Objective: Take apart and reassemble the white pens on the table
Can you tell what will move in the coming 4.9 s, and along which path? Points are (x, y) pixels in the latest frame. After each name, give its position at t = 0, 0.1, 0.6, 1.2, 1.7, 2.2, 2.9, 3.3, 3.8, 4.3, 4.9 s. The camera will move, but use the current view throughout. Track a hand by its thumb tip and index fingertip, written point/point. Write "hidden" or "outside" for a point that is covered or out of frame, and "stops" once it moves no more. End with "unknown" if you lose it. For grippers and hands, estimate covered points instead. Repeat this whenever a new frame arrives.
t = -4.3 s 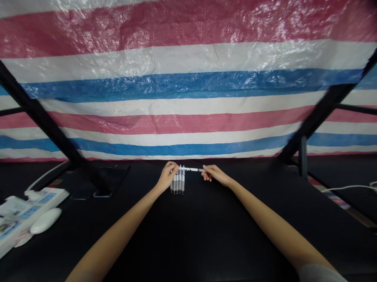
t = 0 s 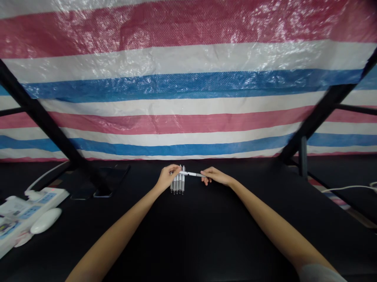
white pen with grey grip: (190, 174) (190, 175) (187, 172) (172, 177) stops
left hand: (181, 168)/(181, 169) (183, 172)/(182, 169) (178, 166)/(177, 163) (172, 164)/(171, 159) (170, 163)/(170, 157) (171, 164)/(171, 158) (171, 164)/(171, 157) (172, 164)/(171, 159) (170, 164)/(170, 158) (170, 164)/(170, 159) (170, 163)/(169, 157)

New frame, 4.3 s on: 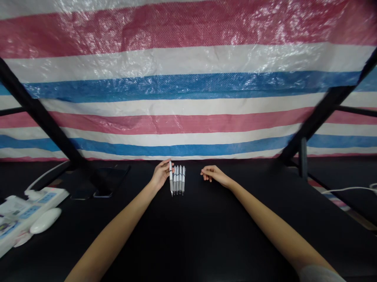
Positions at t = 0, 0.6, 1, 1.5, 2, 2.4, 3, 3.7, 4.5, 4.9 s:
white pen with grey grip: (171, 178) (171, 177) (172, 182) (171, 181) (176, 180) (189, 181) (197, 183) stops
bunch of white pens: (178, 181) (178, 181) (178, 181) (178, 181) (186, 180) (197, 180) (206, 183) stops
left hand: (171, 165)/(170, 159) (170, 163)/(169, 157) (175, 168)/(177, 161) (170, 183)/(173, 171) (181, 184)/(183, 173) (193, 188)/(195, 177) (205, 203)/(202, 182) (196, 188)/(195, 175) (175, 172)/(175, 170) (175, 172)/(175, 170)
right hand: (201, 170)/(201, 176) (201, 170)/(201, 176) (201, 170)/(202, 176) (201, 170)/(201, 176) (204, 165)/(205, 171) (213, 157)/(212, 164) stops

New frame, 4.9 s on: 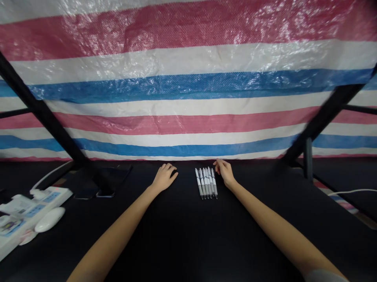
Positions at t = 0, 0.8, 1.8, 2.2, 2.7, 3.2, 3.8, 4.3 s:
right hand: (217, 157)/(214, 165) (217, 157)/(214, 165) (217, 158)/(214, 165) (213, 160)/(210, 164) (210, 163)/(207, 166) (211, 163)/(208, 167) (210, 163)/(208, 167) (210, 169)/(207, 167)

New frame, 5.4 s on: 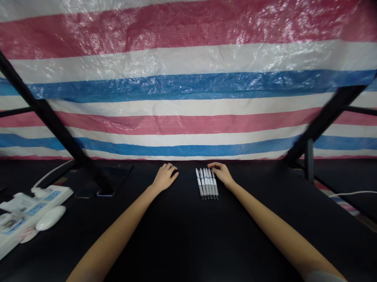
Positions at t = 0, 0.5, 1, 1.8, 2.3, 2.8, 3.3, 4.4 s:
right hand: (213, 170)/(207, 166) (213, 170)/(207, 166) (207, 170)/(204, 167) (201, 176)/(199, 171) (200, 178)/(197, 174) stops

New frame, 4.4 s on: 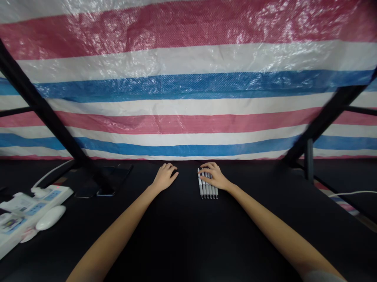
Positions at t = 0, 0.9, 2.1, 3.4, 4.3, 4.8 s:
white pen with grey grip: (200, 183) (203, 183) (203, 189) (204, 180) (187, 171) (186, 170)
left hand: (178, 172)/(177, 170) (178, 172)/(177, 170) (178, 172)/(177, 170) (188, 172)/(188, 172) (173, 163)/(172, 172) (179, 171)/(180, 169)
right hand: (200, 177)/(198, 174) (203, 171)/(203, 173) (199, 181)/(198, 174) (192, 173)/(188, 165) (194, 173)/(193, 173) (194, 171)/(192, 171)

